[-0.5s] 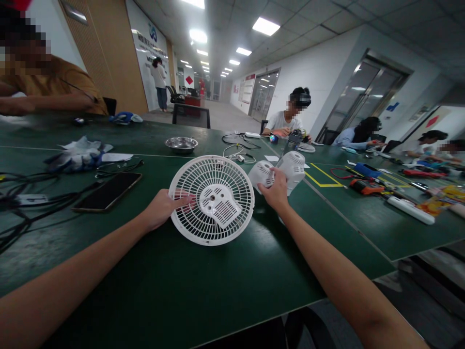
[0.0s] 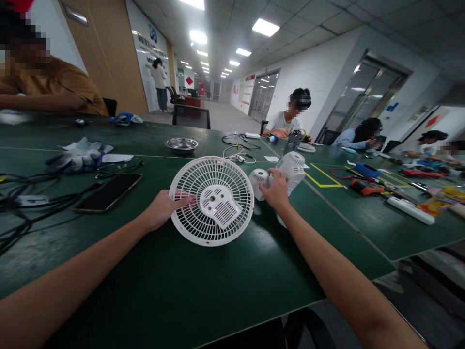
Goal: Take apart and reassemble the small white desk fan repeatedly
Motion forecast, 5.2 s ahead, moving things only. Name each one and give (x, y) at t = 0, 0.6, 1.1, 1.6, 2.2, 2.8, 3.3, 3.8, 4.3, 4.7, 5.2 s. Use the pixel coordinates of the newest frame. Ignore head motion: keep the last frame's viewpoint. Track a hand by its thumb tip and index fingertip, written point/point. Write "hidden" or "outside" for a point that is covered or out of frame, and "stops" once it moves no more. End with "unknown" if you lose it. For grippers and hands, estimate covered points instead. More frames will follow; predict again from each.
stack of white motor covers: (291, 171) (286, 171) (283, 169) (294, 156) (278, 164) (283, 168) (283, 173) stops
white vented motor cover: hidden hidden hidden hidden hidden hidden (293, 156) (264, 157) (242, 182) stops
right hand: (262, 183)/(267, 171) (278, 180)/(295, 175) (274, 183)/(291, 177) (280, 170)/(299, 166) (272, 176)/(287, 171) (283, 170)/(299, 164) (285, 170)/(303, 161) (265, 175)/(281, 160) (246, 194)/(255, 186) (249, 189)/(252, 194) (232, 197)/(220, 210)

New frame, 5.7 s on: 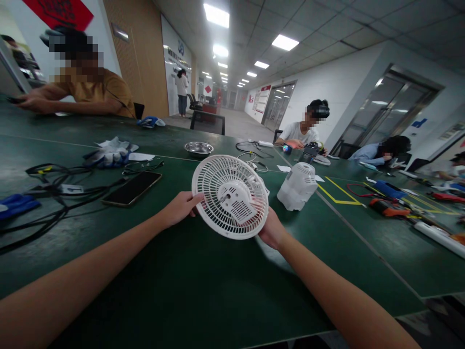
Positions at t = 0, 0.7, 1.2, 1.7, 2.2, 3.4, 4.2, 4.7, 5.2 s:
white round fan grille with motor: (230, 197) (217, 217) (217, 218) (217, 218) (216, 220) (213, 238) stops
white vented motor cover: (255, 189) (255, 189) (254, 189) (250, 186) (239, 192) (230, 208) stops
left hand: (206, 194)/(208, 203) (202, 193)/(207, 198) (203, 193)/(207, 198) (202, 192)/(205, 198) (203, 193)/(205, 198) (217, 228)/(221, 206) (219, 225)/(221, 207) (219, 223)/(219, 207) (218, 229)/(220, 205)
right hand: (251, 199)/(249, 197) (249, 208)/(253, 193) (256, 201)/(265, 183) (263, 191)/(263, 187) (244, 212)/(257, 185) (236, 228)/(240, 193) stops

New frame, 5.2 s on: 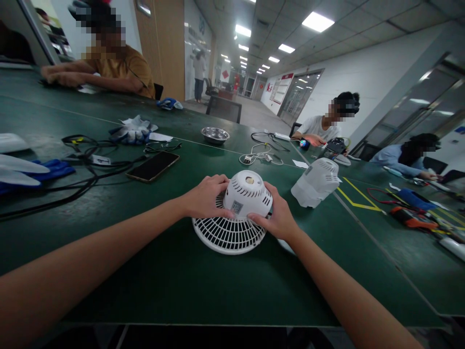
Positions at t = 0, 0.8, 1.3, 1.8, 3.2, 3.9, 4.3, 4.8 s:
white round fan grille with motor: (230, 220) (236, 216) (236, 216) (235, 211) (248, 194) (236, 189) stops
stack of white motor covers: (316, 182) (316, 182) (316, 182) (316, 182) (316, 182) (318, 182) (318, 178) (300, 171)
white vented motor cover: (248, 195) (248, 196) (247, 197) (251, 192) hidden (284, 188) (284, 188) hidden
left hand: (234, 215)/(237, 192) (240, 226)/(244, 169) (239, 224)/(246, 177) (241, 207)/(242, 170) (228, 185)/(226, 186) (220, 184)/(218, 184) stops
right hand: (249, 216)/(260, 181) (255, 225)/(256, 186) (256, 224)/(257, 184) (250, 215)/(266, 175) unknown

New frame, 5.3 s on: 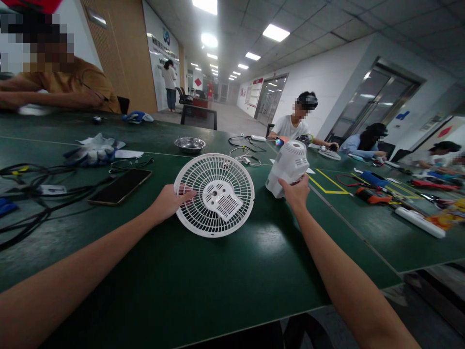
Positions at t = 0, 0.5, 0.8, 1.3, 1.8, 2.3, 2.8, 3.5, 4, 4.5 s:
white round fan grille with motor: (214, 195) (215, 195) (215, 194) (215, 194) (216, 195) (216, 194) (220, 198) (210, 216) stops
stack of white motor covers: (287, 168) (292, 172) (292, 173) (284, 177) stops
white vented motor cover: hidden hidden hidden (301, 158) (249, 183) (240, 181) (240, 181) (240, 181) (241, 182) (252, 175)
left hand: (196, 193)/(195, 194) (196, 193)/(195, 194) (196, 193)/(195, 194) (196, 193)/(195, 193) (196, 193)/(195, 194) (196, 192)/(195, 195) (196, 190)/(194, 190) (198, 192)/(203, 193) (198, 191)/(202, 194) (197, 188)/(197, 182)
right hand: (280, 179)/(297, 174) (292, 175)/(309, 170) (293, 175)/(308, 169) (292, 174)/(315, 166) (251, 191)/(261, 182) (252, 191)/(255, 193) (242, 197)/(229, 201) (231, 213)/(236, 190) (244, 194)/(255, 174) (261, 180)/(261, 176)

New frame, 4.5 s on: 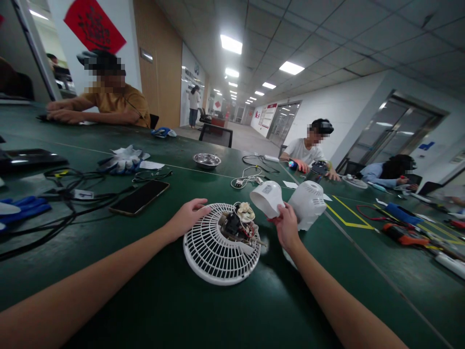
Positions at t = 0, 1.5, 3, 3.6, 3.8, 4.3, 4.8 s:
white round fan grille with motor: (222, 241) (220, 255) (228, 246) (229, 243) (228, 243) (229, 234) (237, 222)
white vented motor cover: (267, 199) (241, 225) (236, 223) (237, 223) (237, 223) (245, 214) (259, 202)
left hand: (211, 207)/(211, 200) (226, 245)/(228, 216) (226, 257)/(227, 194) (229, 253)/(233, 199) (229, 255)/(233, 199) (219, 217)/(220, 196) (200, 196)/(211, 193)
right hand: (277, 205)/(276, 201) (251, 245)/(255, 210) (242, 253)/(250, 207) (246, 254)/(246, 209) (245, 254)/(247, 210) (253, 232)/(261, 199) (260, 221)/(261, 205)

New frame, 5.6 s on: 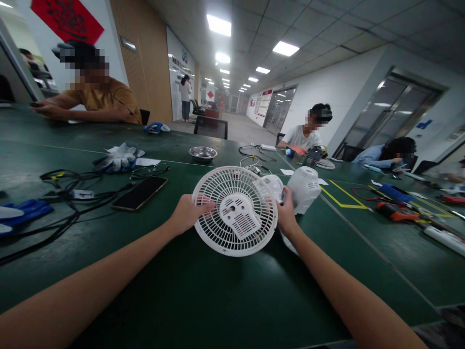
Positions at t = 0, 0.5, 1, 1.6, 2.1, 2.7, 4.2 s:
white round fan grille with motor: (235, 210) (224, 205) (224, 206) (225, 205) (225, 207) (225, 206) (236, 197)
stack of white motor covers: (304, 189) (305, 187) (301, 187) (282, 183) (303, 185) (299, 194) (299, 194)
left hand: (214, 205)/(213, 206) (208, 202)/(206, 202) (209, 203)/(206, 202) (209, 202)/(207, 202) (209, 202)/(207, 202) (209, 202)/(206, 202) (196, 184)/(207, 198)

